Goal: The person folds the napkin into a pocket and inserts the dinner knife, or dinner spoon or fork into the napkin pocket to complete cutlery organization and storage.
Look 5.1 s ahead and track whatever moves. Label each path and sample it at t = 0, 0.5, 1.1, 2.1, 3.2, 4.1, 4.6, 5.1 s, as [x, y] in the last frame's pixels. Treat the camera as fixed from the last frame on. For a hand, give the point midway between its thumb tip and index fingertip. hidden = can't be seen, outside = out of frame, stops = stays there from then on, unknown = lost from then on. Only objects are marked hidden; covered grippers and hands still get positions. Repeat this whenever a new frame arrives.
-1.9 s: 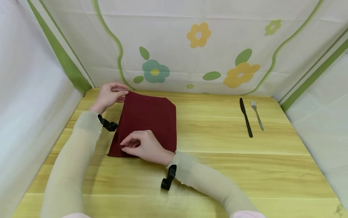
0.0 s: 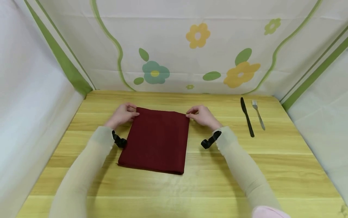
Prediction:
dark red cloth napkin: [156, 140] [160, 143] [174, 139] [177, 127] stops
left hand: [137, 110] [143, 110] [153, 109] [154, 100] [150, 151] [150, 153] [153, 148] [159, 111]
right hand: [186, 115] [192, 121] [202, 115] [201, 102] [206, 149] [209, 155] [207, 154] [207, 149]

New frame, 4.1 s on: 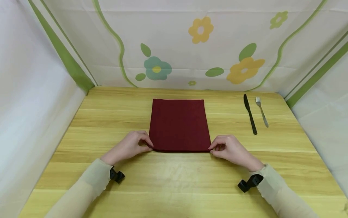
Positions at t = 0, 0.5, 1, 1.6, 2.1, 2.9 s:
left hand: [152, 150] [154, 145] [161, 108] [157, 102] [156, 102] [153, 103]

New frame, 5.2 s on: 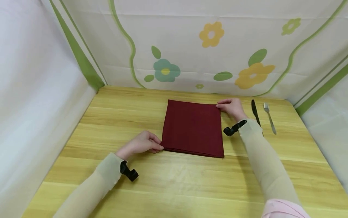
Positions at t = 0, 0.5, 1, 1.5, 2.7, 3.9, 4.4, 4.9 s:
left hand: [162, 148] [160, 138] [162, 142] [163, 143] [223, 153] [195, 116] [175, 104] [169, 99]
right hand: [218, 104] [220, 105] [224, 135] [225, 150] stops

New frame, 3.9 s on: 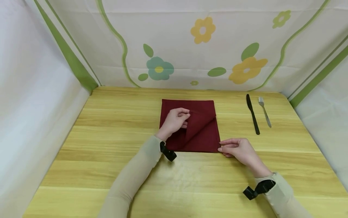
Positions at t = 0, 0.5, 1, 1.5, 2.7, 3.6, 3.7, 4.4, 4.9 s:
left hand: [190, 114] [170, 102] [164, 98] [162, 100] [149, 120] [156, 145] [157, 146] [158, 149] [156, 152]
right hand: [221, 146] [221, 147] [221, 146] [221, 146] [228, 123] [219, 99] [217, 98] [212, 100] [210, 101]

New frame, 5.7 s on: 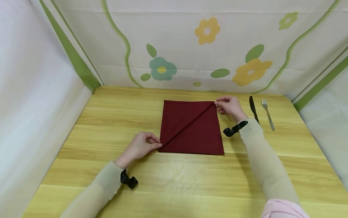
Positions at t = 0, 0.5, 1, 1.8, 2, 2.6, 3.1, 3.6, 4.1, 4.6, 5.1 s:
left hand: [160, 146] [160, 148] [159, 133] [165, 102] [166, 103] [165, 101] stops
right hand: [216, 102] [213, 104] [216, 109] [219, 135] [220, 137] [206, 134] [162, 147] [160, 151] stops

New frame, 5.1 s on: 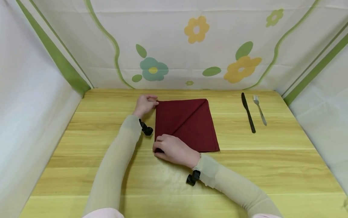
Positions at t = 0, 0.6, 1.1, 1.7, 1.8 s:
dark red cloth napkin: [184, 125] [184, 125] [184, 125] [180, 120] [176, 118]
left hand: [157, 100] [157, 100] [156, 99] [152, 86] [150, 83]
right hand: [154, 155] [156, 152] [160, 149] [163, 146] [163, 146]

